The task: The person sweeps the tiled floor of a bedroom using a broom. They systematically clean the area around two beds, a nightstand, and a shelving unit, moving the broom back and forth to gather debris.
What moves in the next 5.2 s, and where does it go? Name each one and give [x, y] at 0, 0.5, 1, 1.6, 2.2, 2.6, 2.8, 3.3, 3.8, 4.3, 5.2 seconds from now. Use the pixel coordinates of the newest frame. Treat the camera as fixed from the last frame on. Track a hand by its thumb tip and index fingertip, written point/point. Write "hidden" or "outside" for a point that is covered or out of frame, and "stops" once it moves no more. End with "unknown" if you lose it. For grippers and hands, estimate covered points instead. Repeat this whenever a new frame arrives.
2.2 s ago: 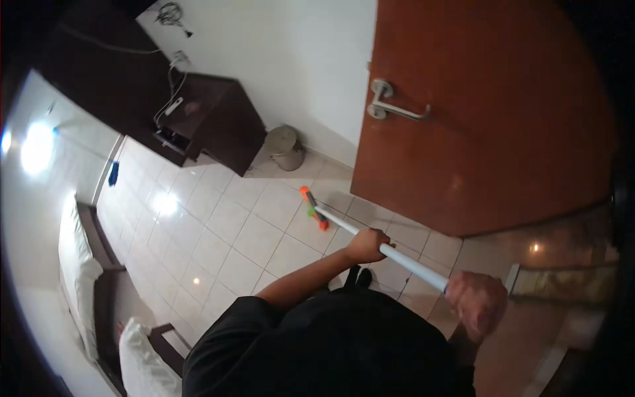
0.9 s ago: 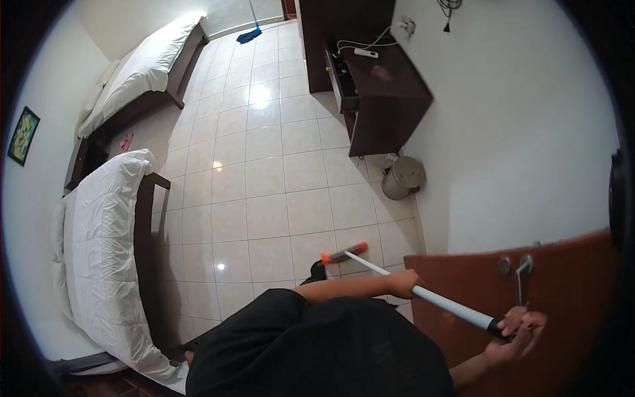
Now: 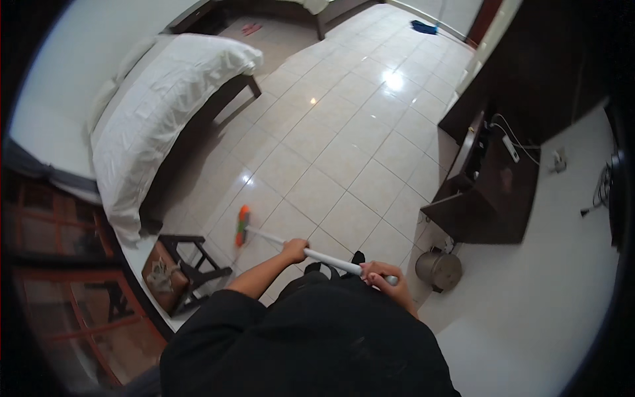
broom with white handle and orange-green bristles: [312, 253] [400, 232] [247, 206] [266, 117] [270, 88] [273, 44] [240, 71] [260, 57] [245, 36] [266, 22] outside
left hand: [314, 255]/[313, 249] [407, 232]/[408, 227] [259, 215]/[261, 210] [310, 138]/[310, 134] [290, 120]/[295, 112] [301, 72]/[300, 69] [256, 98]/[255, 92] [277, 84]/[277, 84] [265, 66]/[267, 66] [292, 47]/[294, 47] [312, 26]/[318, 24]
right hand: [380, 275]/[376, 277] [543, 305]/[530, 292] [286, 195]/[290, 196] [216, 78]/[251, 78] [271, 36]/[280, 37] outside [266, 26]/[272, 28] [262, 19]/[267, 20] outside outside outside

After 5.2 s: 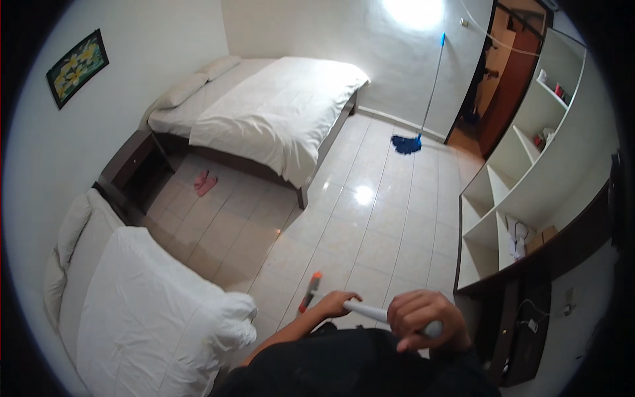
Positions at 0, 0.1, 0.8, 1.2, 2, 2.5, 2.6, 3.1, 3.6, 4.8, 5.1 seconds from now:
broom with white handle and orange-green bristles: [351, 305] [342, 295] [274, 221] [221, 196] [211, 139] [168, 146] [165, 148] [163, 127] [175, 129] [174, 98] [168, 110]
left hand: [352, 307]/[360, 300] [342, 299]/[349, 290] [300, 237]/[301, 234] [248, 210]/[249, 207] [231, 161]/[229, 161] [179, 156]/[175, 157] [178, 157]/[174, 158] [177, 138]/[175, 139] [188, 142]/[187, 141] [187, 107]/[183, 110] [181, 118]/[179, 124]
right hand: [396, 352]/[411, 340] [402, 339]/[416, 325] [255, 178]/[273, 189] [213, 160]/[229, 161] [199, 102]/[207, 102] [171, 130]/[172, 129] [167, 135]/[168, 134] [158, 103]/[162, 104] [173, 106]/[174, 109] [177, 69]/[179, 72] [166, 82]/[168, 84]

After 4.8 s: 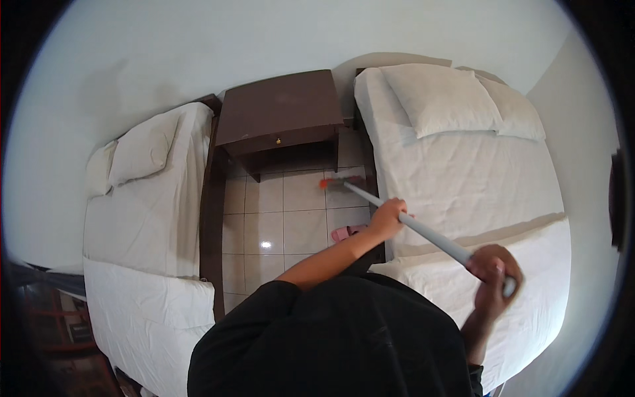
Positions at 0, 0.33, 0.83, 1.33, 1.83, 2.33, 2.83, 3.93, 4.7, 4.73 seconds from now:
broom with white handle and orange-green bristles: [404, 218] [367, 212] [275, 171] [218, 160] [210, 139] [204, 122] [215, 145] [192, 245] [203, 293] [204, 297]
left hand: [412, 217]/[400, 216] [383, 214]/[370, 216] [307, 178]/[300, 178] [256, 169]/[249, 172] [238, 148]/[237, 155] [224, 129]/[225, 139] [241, 156]/[238, 162] [212, 237]/[212, 242] [213, 283]/[214, 286] [214, 286]/[215, 289]
right hand: [495, 257]/[484, 269] [430, 207]/[428, 222] [265, 175]/[276, 173] [206, 95]/[220, 95] [184, 77]/[192, 81] [212, 51]/[216, 53] [207, 84]/[207, 86] [141, 177]/[148, 183] [142, 248]/[145, 241] [142, 251]/[145, 245]

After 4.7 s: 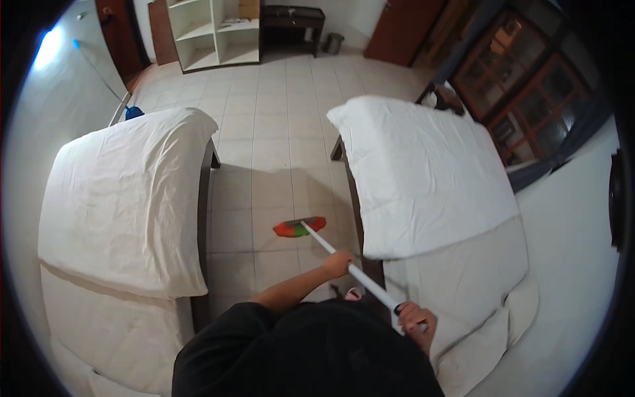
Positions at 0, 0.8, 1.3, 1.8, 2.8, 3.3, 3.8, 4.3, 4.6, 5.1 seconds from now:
broom with white handle and orange-green bristles: [353, 269] [379, 243] [347, 309] [369, 260] [290, 274] [243, 343] [250, 245] [270, 230] [280, 151] [256, 161]
left hand: [355, 270]/[354, 267] [375, 236]/[364, 238] [342, 300]/[338, 297] [362, 244]/[358, 243] [299, 248]/[292, 239] [252, 331]/[242, 322] [270, 230]/[267, 219] [284, 242]/[284, 231] [289, 168]/[290, 160] [262, 181]/[265, 173]
right hand: [414, 326]/[415, 328] [448, 288]/[450, 275] [415, 233]/[414, 240] [458, 284]/[457, 269] [374, 318]/[374, 302] [263, 300]/[265, 303] [291, 286]/[295, 276] [315, 142]/[323, 155] [313, 112]/[318, 117] [301, 106]/[303, 109]

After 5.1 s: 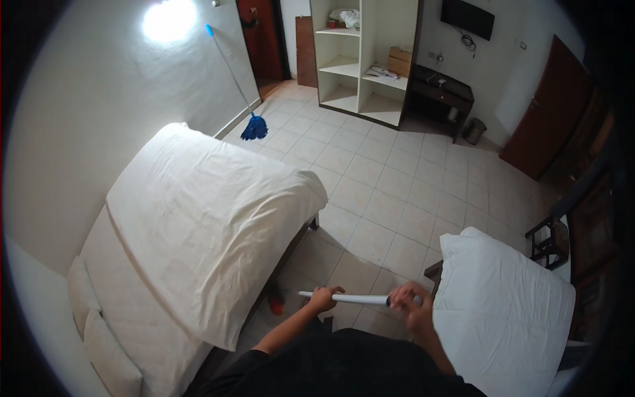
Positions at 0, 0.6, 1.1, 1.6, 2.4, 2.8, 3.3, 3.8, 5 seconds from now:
broom with white handle and orange-green bristles: [337, 297] [387, 246] [366, 309] [325, 346] [307, 369] outside [306, 368] outside [377, 267]
left hand: [339, 298]/[346, 292] [400, 276]/[403, 270] [366, 331]/[371, 331] [335, 352]/[339, 350] [315, 366]/[321, 363] outside [311, 365]/[320, 359] outside [376, 296]/[381, 290]
right hand: [405, 292]/[405, 296] [447, 236]/[439, 259] [352, 328]/[358, 333] outside outside outside outside outside [385, 313]/[404, 308]

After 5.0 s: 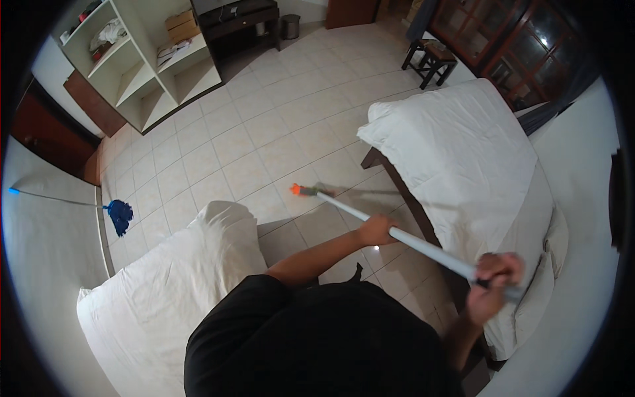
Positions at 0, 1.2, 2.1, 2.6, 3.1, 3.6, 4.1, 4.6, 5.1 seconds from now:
broom with white handle and orange-green bristles: [395, 232] [363, 229] [465, 181] [410, 150] [407, 122] [356, 75] [301, 106] [324, 60] [309, 105]
left hand: [395, 241]/[392, 232] [369, 234]/[369, 226] [450, 206]/[460, 200] [398, 165]/[400, 161] [402, 148]/[402, 145] [370, 107]/[369, 104] [314, 130]/[314, 126] [344, 87]/[340, 80] [316, 135]/[314, 134]
right hand: [499, 285]/[495, 263] [470, 182]/[462, 197] [516, 172]/[515, 174] [471, 164]/[474, 164] [457, 87]/[462, 91] [413, 8]/[409, 21] [337, 38]/[342, 48] outside/[366, 5] [340, 36]/[346, 41]

